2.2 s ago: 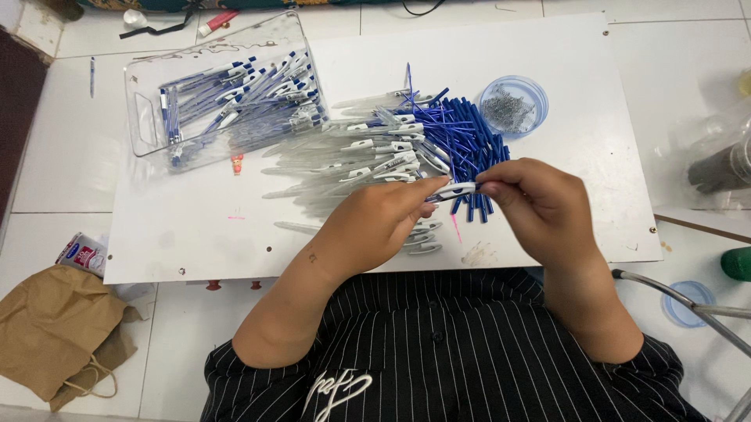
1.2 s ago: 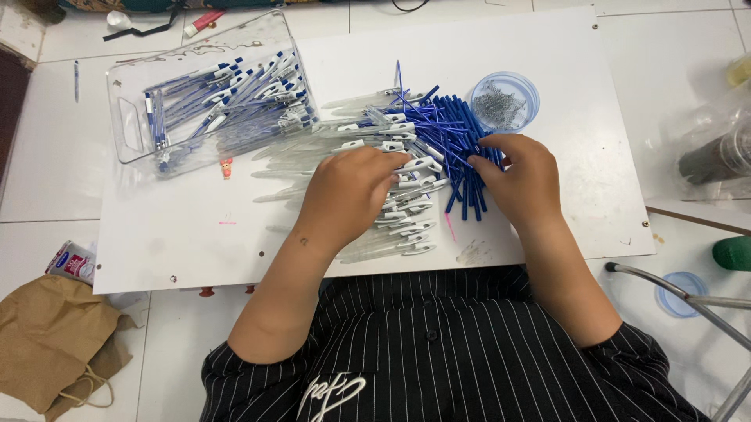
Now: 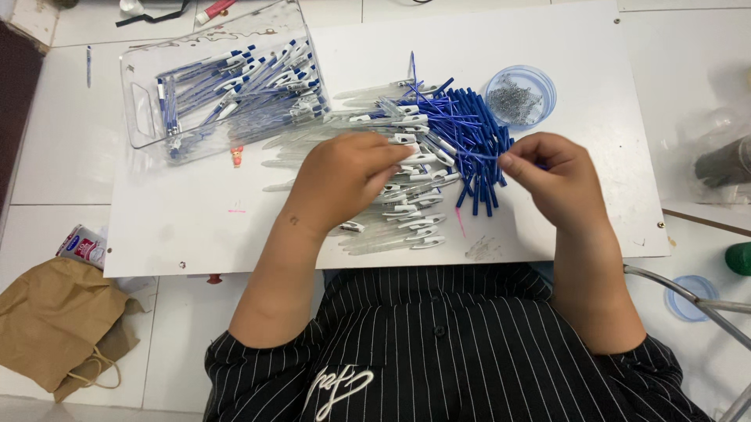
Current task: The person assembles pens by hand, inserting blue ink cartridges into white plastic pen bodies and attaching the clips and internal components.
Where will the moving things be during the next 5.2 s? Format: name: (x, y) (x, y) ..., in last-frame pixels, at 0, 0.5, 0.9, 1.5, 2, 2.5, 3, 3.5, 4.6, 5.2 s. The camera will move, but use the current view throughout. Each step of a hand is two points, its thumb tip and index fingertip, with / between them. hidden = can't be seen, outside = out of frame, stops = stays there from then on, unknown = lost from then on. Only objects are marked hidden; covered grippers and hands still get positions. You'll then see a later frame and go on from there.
clear pen body with white clip: (397, 141) (403, 148) (469, 167) (372, 142) hidden hidden hidden hidden hidden hidden
thin blue ink refill: (472, 154) (450, 132) hidden hidden hidden hidden hidden hidden hidden hidden
clear pen body with white clip: hidden hidden hidden hidden hidden hidden (287, 57) (412, 143) (361, 154) (349, 163)
blue ink cartridge: hidden hidden hidden hidden hidden hidden hidden (482, 138) (496, 135) (507, 134)
left hand: (395, 169)/(409, 158) (390, 163)/(405, 151) (451, 157)/(462, 160) (355, 163)/(373, 144) (319, 128)/(329, 105) (259, 107)/(258, 101) (235, 83)/(264, 71) (361, 164)/(385, 142) (339, 168)/(354, 151) (330, 169)/(340, 159)
right hand: (501, 161)/(508, 156) (463, 141)/(474, 129) (514, 128)/(458, 160) (539, 54)/(551, 92) (554, 55)/(549, 75) (542, 70)/(547, 89) (504, 95)/(506, 93) (486, 144)/(493, 132) (563, 122)/(548, 139) (575, 115)/(560, 130)

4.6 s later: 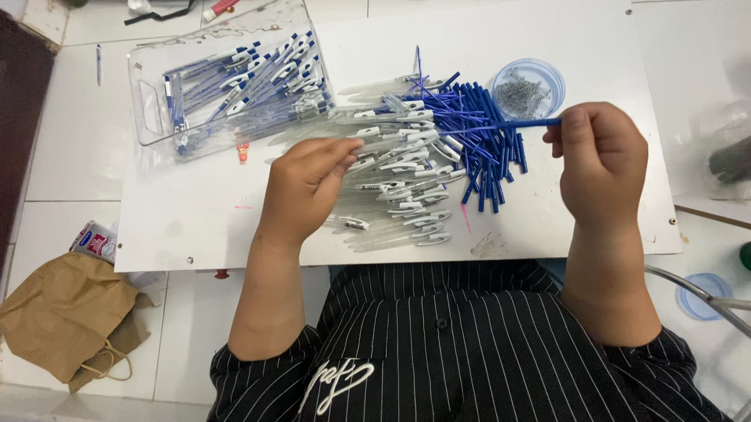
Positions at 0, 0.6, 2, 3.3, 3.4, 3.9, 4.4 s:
clear pen body with white clip: (366, 145) (355, 155) (369, 158) (440, 144) (445, 146) (382, 124) (382, 120)
blue ink cartridge: (505, 125) (515, 125) (458, 155) hidden hidden hidden hidden
left hand: (345, 161)/(359, 143) (335, 162)/(345, 152) (353, 166)/(361, 158) (406, 145)/(427, 136) (407, 145)/(433, 139) (359, 140)/(368, 126) (347, 153)/(354, 140)
right hand: (574, 111)/(558, 129) (586, 104)/(571, 120) (494, 150)/(486, 144) (488, 125)/(457, 146) (481, 131)/(459, 148) (536, 104)/(527, 105) (558, 43)/(534, 67)

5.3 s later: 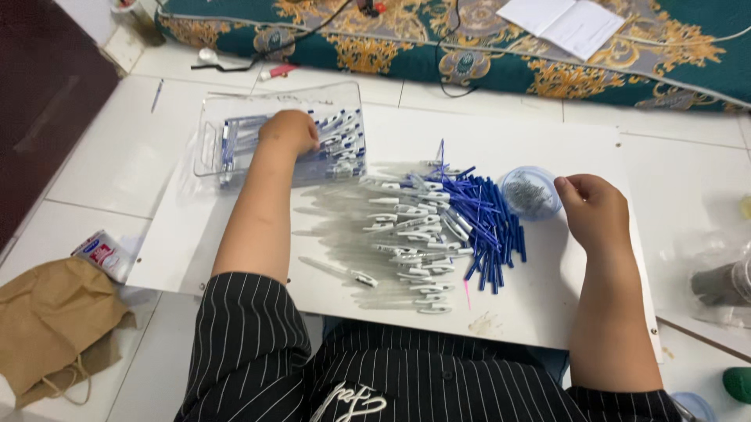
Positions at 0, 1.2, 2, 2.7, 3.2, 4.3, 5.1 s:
clear pen body with white clip: hidden (432, 143) (457, 189) (416, 202) (388, 205) (409, 174) (473, 220)
blue ink cartridge: hidden hidden (503, 192) (501, 208) (504, 216) (476, 219) hidden
left hand: (315, 149)/(318, 147) (397, 147)/(423, 136) (447, 190)/(454, 184) (396, 212)/(404, 206) (372, 216)/(381, 209) (409, 179)/(402, 182) (446, 207)/(466, 210)
right hand: (562, 182)/(559, 189) (519, 176)/(519, 153) (512, 186)/(499, 203) (554, 211)/(543, 222) (570, 212)/(558, 223) (495, 230)/(491, 222) (517, 209)/(478, 221)

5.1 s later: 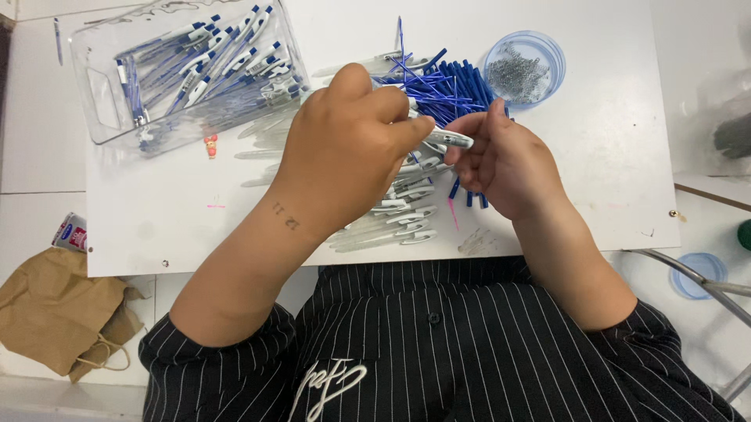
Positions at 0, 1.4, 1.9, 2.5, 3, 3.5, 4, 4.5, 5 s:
clear pen body with white clip: (437, 135) (351, 133) hidden hidden hidden hidden hidden hidden hidden
clear pen body with white clip: hidden hidden hidden hidden (289, 20) (412, 123) (392, 129) (369, 116) (431, 138)
blue ink cartridge: hidden hidden hidden hidden hidden (472, 112) (472, 113) (459, 128) hidden
left hand: (399, 123)/(426, 122) (351, 157)/(351, 136) (225, 72)/(233, 77) (244, 81)/(240, 63) (271, 44)/(279, 24) (398, 136)/(404, 126) (387, 137)/(388, 129) (363, 129)/(372, 117) (414, 134)/(416, 136)
right hand: (500, 101)/(452, 127) (518, 66)/(509, 55) (553, 63)/(543, 56) (540, 67)/(527, 59) (551, 55)/(542, 49) (479, 114)/(471, 116) (535, 100)/(533, 145) (484, 132)/(482, 122) (493, 112)/(455, 132)

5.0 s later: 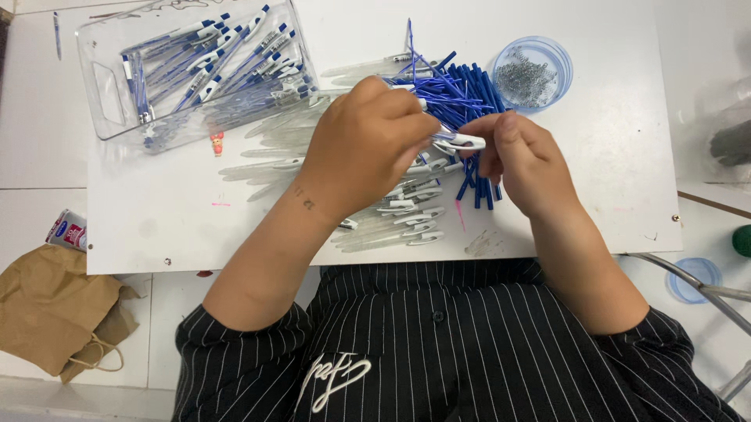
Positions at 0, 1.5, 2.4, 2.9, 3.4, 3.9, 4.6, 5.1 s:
clear pen body with white clip: (444, 138) (430, 135) (369, 139) hidden hidden hidden hidden hidden
clear pen body with white clip: hidden hidden hidden hidden hidden (377, 94) (434, 151) (382, 122)
blue ink cartridge: hidden hidden hidden hidden hidden hidden (489, 145) (503, 92)
left hand: (426, 134)/(429, 136) (416, 133)/(419, 128) (363, 146)/(368, 134) (322, 107)/(316, 88) (249, 73)/(246, 65) (364, 111)/(370, 106) (409, 161)/(420, 164) (366, 134)/(368, 131)
right hand: (505, 113)/(464, 133) (499, 101)/(471, 118) (532, 60)/(534, 70) (541, 58)/(543, 61) (550, 60)/(548, 66) (491, 108)/(491, 85) (494, 136)/(491, 143) (584, 78)/(558, 113)

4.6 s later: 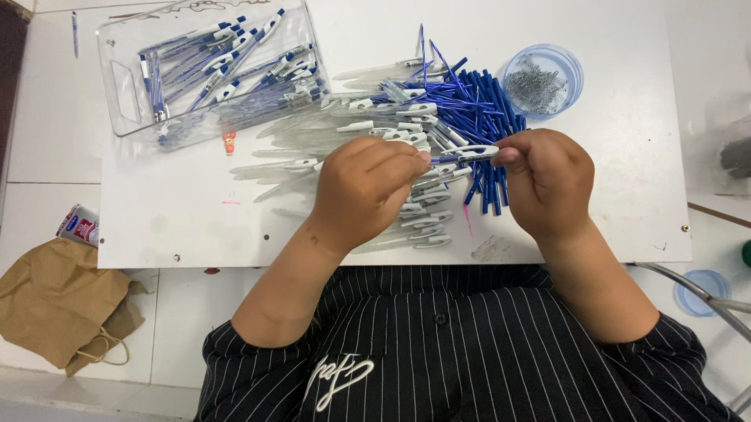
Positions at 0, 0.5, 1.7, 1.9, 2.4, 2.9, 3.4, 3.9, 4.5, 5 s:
clear pen body with white clip: (444, 156) (392, 127) (366, 123) (380, 130) (472, 142) (377, 107) hidden hidden hidden hidden
blue ink cartridge: (499, 151) (513, 99) (490, 139) (469, 150) hidden hidden hidden hidden hidden hidden
left hand: (418, 165)/(429, 169) (376, 138)/(378, 135) (346, 135)/(352, 135) (366, 140)/(370, 140) (448, 117)/(454, 136) (367, 118)/(364, 108) (341, 119)/(339, 98) (266, 85)/(263, 79) (421, 146)/(421, 138) (425, 153)/(434, 141)
right hand: (503, 143)/(500, 150) (595, 87)/(568, 121) (538, 143)/(531, 146) (508, 159)/(501, 161) (524, 117)/(465, 143) (538, 81)/(536, 91) (537, 77)/(544, 77) (552, 76)/(552, 80) (489, 138)/(488, 130) (506, 125)/(490, 152)

